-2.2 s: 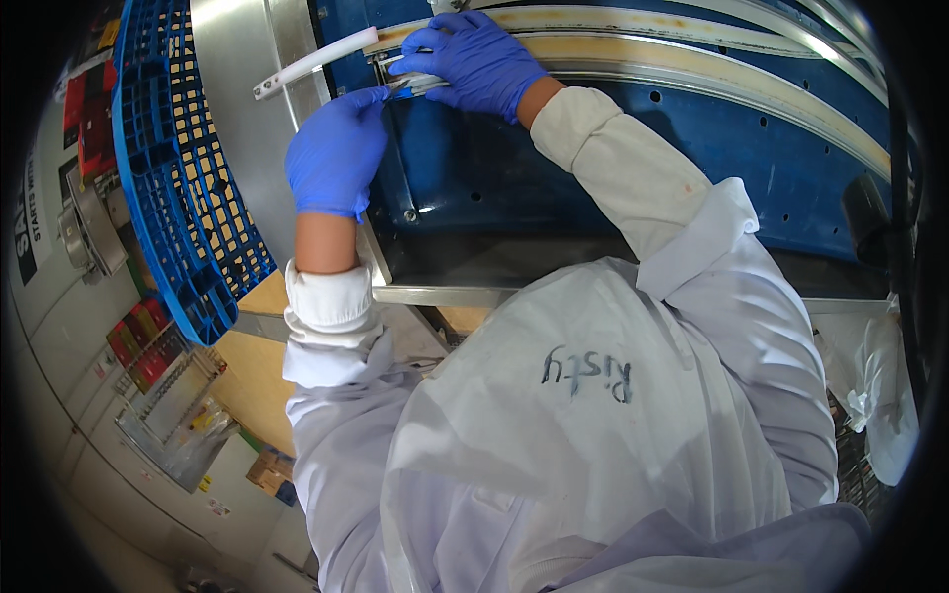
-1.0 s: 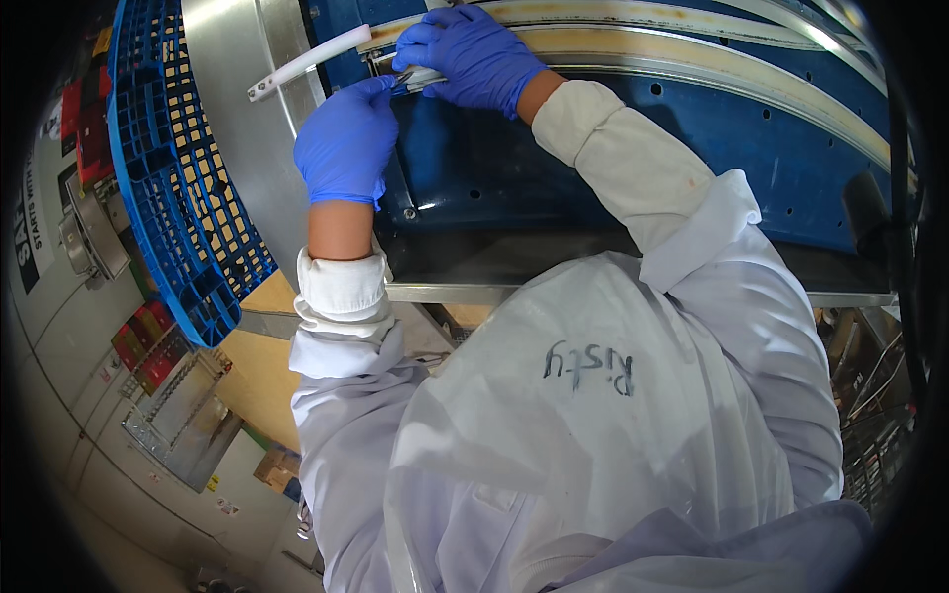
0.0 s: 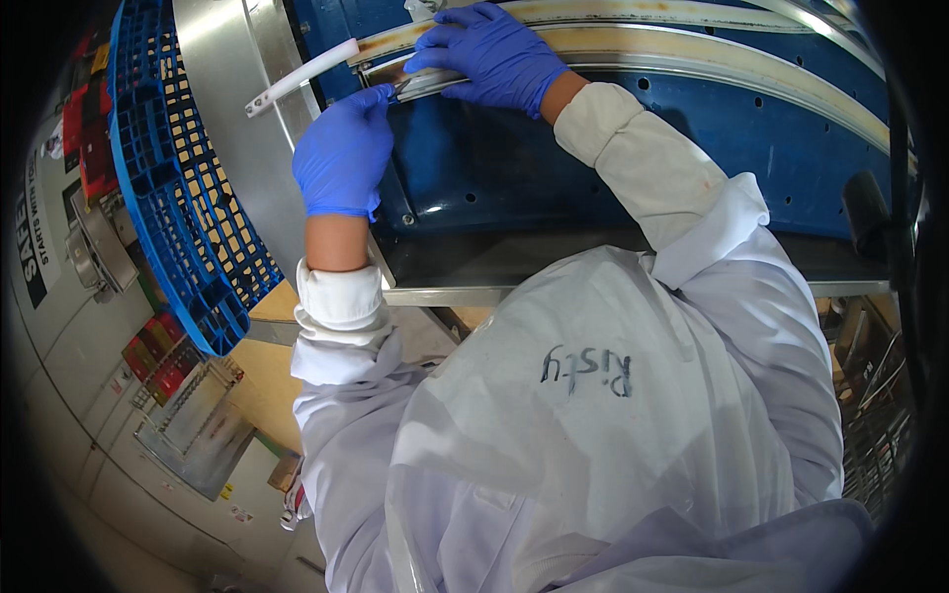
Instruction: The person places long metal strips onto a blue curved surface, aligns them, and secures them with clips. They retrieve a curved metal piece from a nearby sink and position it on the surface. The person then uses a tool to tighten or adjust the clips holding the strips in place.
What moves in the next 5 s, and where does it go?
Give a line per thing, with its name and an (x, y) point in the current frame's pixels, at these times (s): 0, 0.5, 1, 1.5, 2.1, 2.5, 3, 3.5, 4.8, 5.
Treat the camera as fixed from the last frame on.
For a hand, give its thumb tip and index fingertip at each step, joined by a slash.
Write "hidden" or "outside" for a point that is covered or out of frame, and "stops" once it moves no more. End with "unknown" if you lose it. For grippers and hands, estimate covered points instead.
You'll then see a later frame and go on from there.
small metal scraper tool: (399, 87) (409, 83) (406, 80) (416, 80) (426, 78) (429, 78) (433, 77) (448, 72) (464, 63) (429, 76)
left hand: (380, 100)/(382, 90) (391, 101)/(391, 93) (383, 97)/(390, 86) (399, 94)/(400, 87) (409, 95)/(409, 86) (410, 93)/(412, 83) (417, 88)/(417, 80) (437, 88)/(431, 77) (449, 70)/(447, 65) (418, 83)/(412, 79)
right hand: (440, 77)/(420, 61) (439, 80)/(417, 60) (446, 77)/(422, 59) (445, 78)/(419, 58) (449, 75)/(423, 56) (481, 73)/(457, 50) (498, 72)/(474, 43) stops

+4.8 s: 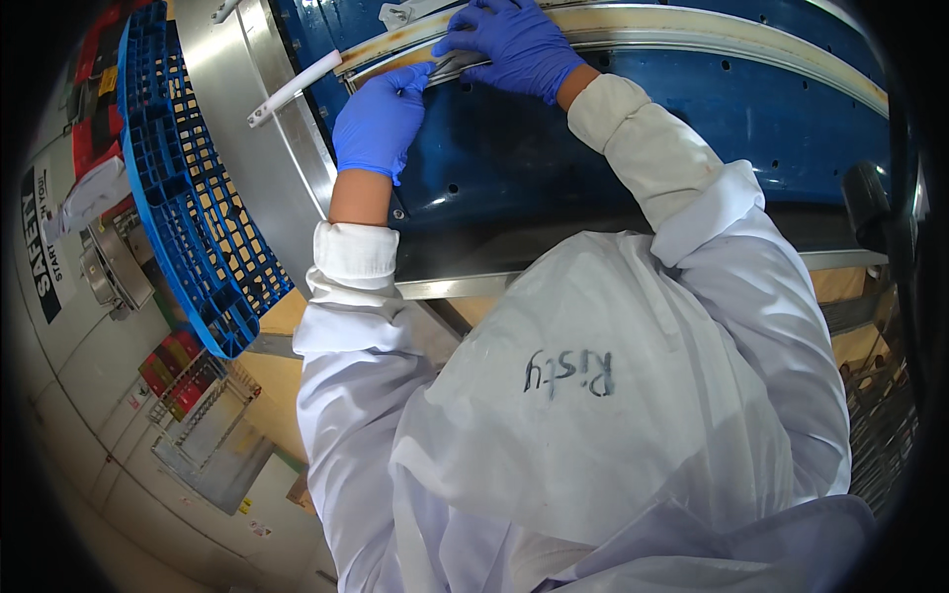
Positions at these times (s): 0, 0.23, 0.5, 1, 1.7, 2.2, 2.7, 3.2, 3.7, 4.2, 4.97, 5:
small metal scraper tool: (436, 65) (407, 80) (407, 80) (433, 66) (454, 64) (455, 62) (462, 61) (465, 58) (474, 55) (480, 54) (493, 54) (492, 53)
left hand: (421, 72)/(422, 69) (396, 87)/(393, 85) (396, 91)/(395, 87) (418, 79)/(417, 76) (432, 88)/(437, 76) (435, 83)/(439, 70) (442, 80)/(444, 70) (446, 79)/(448, 68) (453, 76)/(454, 65) (463, 74)/(462, 62) (480, 72)/(478, 61) (481, 72)/(478, 61)
right hand: (469, 66)/(445, 45) (467, 71)/(442, 48) (467, 72)/(442, 49) (468, 71)/(439, 48) (506, 64)/(477, 40) (506, 60)/(477, 37) (503, 61)/(476, 40) (500, 62)/(474, 40) (502, 60)/(474, 40) (504, 56)/(472, 30) (502, 66)/(472, 34) (503, 66)/(472, 33)

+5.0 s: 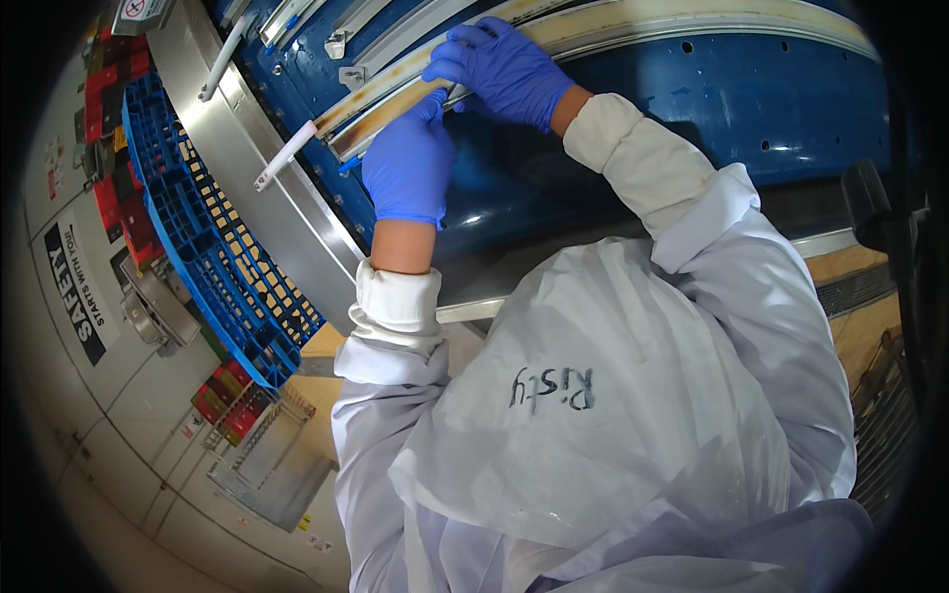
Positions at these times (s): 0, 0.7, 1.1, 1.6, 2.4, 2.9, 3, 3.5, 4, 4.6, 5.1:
long stained metal strip: (614, 24) (617, 19) (620, 19) (618, 18) (617, 15) (640, 10) (639, 11) (639, 16) (644, 15) stops
small metal scraper tool: (448, 92) (465, 79) (472, 76) (483, 72) (489, 64) (498, 64) (496, 64) (513, 59) (530, 55) (546, 49) (558, 41)
left hand: (439, 115)/(438, 102) (452, 106)/(452, 93) (459, 102)/(457, 87) (467, 97)/(467, 81) (474, 89)/(473, 73) (484, 90)/(479, 77) (486, 90)/(480, 79) (501, 87)/(497, 73) (518, 79)/(511, 65) (532, 69)/(528, 56) (546, 65)/(543, 51)
right hand: (467, 97)/(429, 74) (507, 74)/(476, 47) (505, 73)/(476, 46) (504, 68)/(474, 50) (529, 66)/(495, 40) (547, 61)/(513, 40) (545, 63)/(512, 41) (546, 66)/(512, 41) (551, 62)/(518, 37) (600, 33)/(586, 9) (596, 39)/(572, 15)

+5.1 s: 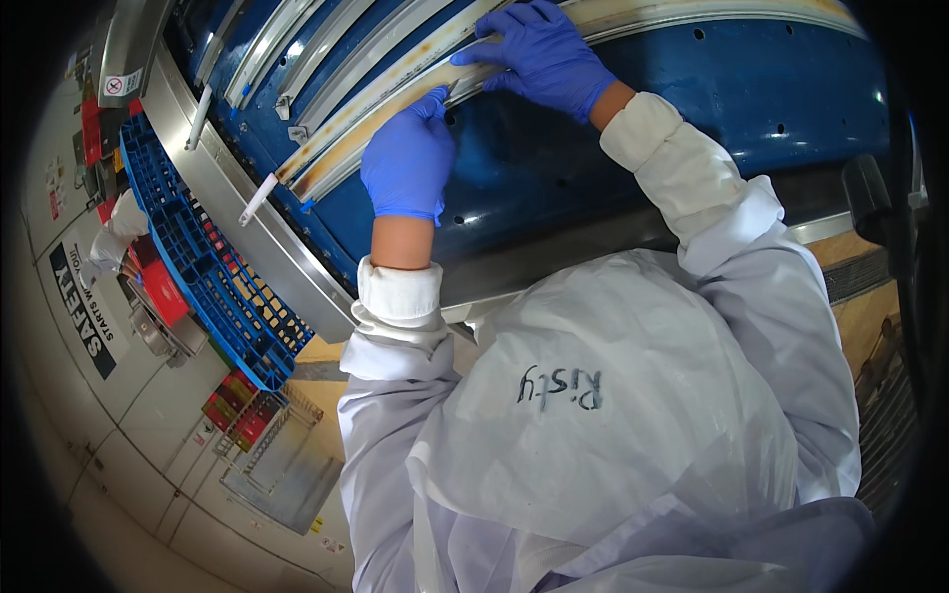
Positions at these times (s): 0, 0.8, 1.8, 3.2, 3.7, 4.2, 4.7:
long stained metal strip: (543, 34) (548, 31) (555, 25) (563, 27) (565, 24) stops
small metal scraper tool: (451, 86) (474, 74) (478, 67) hidden (531, 44) (540, 42) (556, 41)
left hand: (438, 113)/(441, 97) (462, 100)/(463, 83) (468, 96)/(464, 84) unknown
right hand: (494, 73)/(465, 55) (489, 78)/(458, 58) (524, 62)/(491, 46) (543, 58)/(510, 39) (554, 55)/(517, 28) (567, 49)/(534, 24) (561, 51)/(530, 27)

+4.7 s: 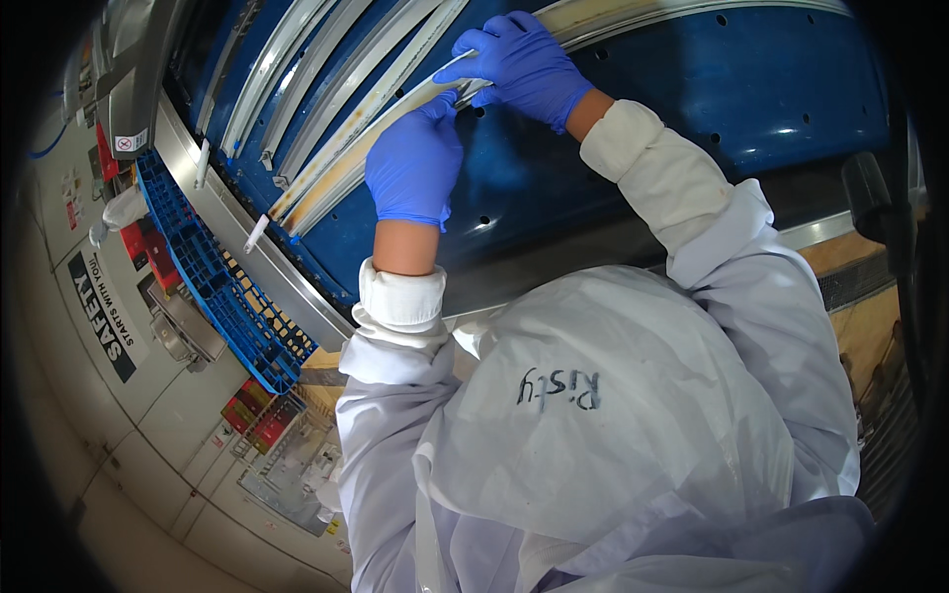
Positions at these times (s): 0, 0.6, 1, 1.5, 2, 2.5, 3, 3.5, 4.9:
long stained metal strip: (486, 62) (481, 65) (469, 74) (499, 57) (514, 49) (516, 51) (518, 51) (523, 46) (520, 41)
small metal scraper tool: (461, 90) (459, 85) (462, 85) (466, 86) (476, 85) (479, 77) (469, 85) (488, 75) (508, 54)
left hand: (451, 114)/(448, 100) (447, 103)/(445, 97) (343, 205)/(339, 189) (461, 110)/(460, 94) (469, 109)/(464, 97) (470, 99)/(465, 87) (459, 104)/(453, 95) (483, 101)/(474, 90) (497, 80)/(489, 70)
right hand: (480, 93)/(444, 77) (485, 90)/(450, 73) (547, 49)/(512, 21) (534, 61)/(493, 43) (531, 67)/(489, 48) (526, 71)/(484, 52) (527, 64)/(487, 51) (530, 66)/(491, 46) (528, 60)/(486, 39)

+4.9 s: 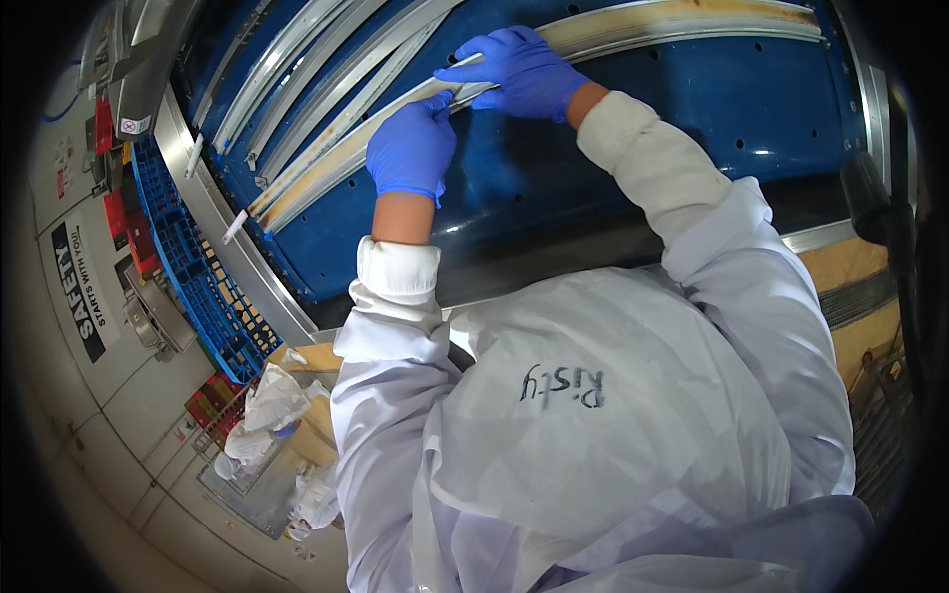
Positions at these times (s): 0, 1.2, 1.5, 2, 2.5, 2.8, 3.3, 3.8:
long stained metal strip: (469, 79) (493, 70) (483, 71) (495, 66) (496, 63) (495, 65) (501, 63) (509, 60)
small metal scraper tool: (455, 90) (470, 85) (459, 86) (474, 83) (485, 81) (488, 77) (491, 70) (498, 74)
left hand: (442, 113)/(439, 104) (463, 102)/(456, 93) (450, 101)/(444, 91) (467, 99)/(460, 90) (475, 97)/(468, 89) (483, 97)/(474, 87) (485, 87)/(477, 78) (490, 87)/(482, 78)
right hand: (475, 96)/(439, 76) (502, 82)/(471, 64) (501, 82)/(466, 63) (500, 82)/(468, 66) (501, 82)/(470, 66) (519, 74)/(486, 54) (535, 68)/(504, 49) (533, 68)/(502, 48)

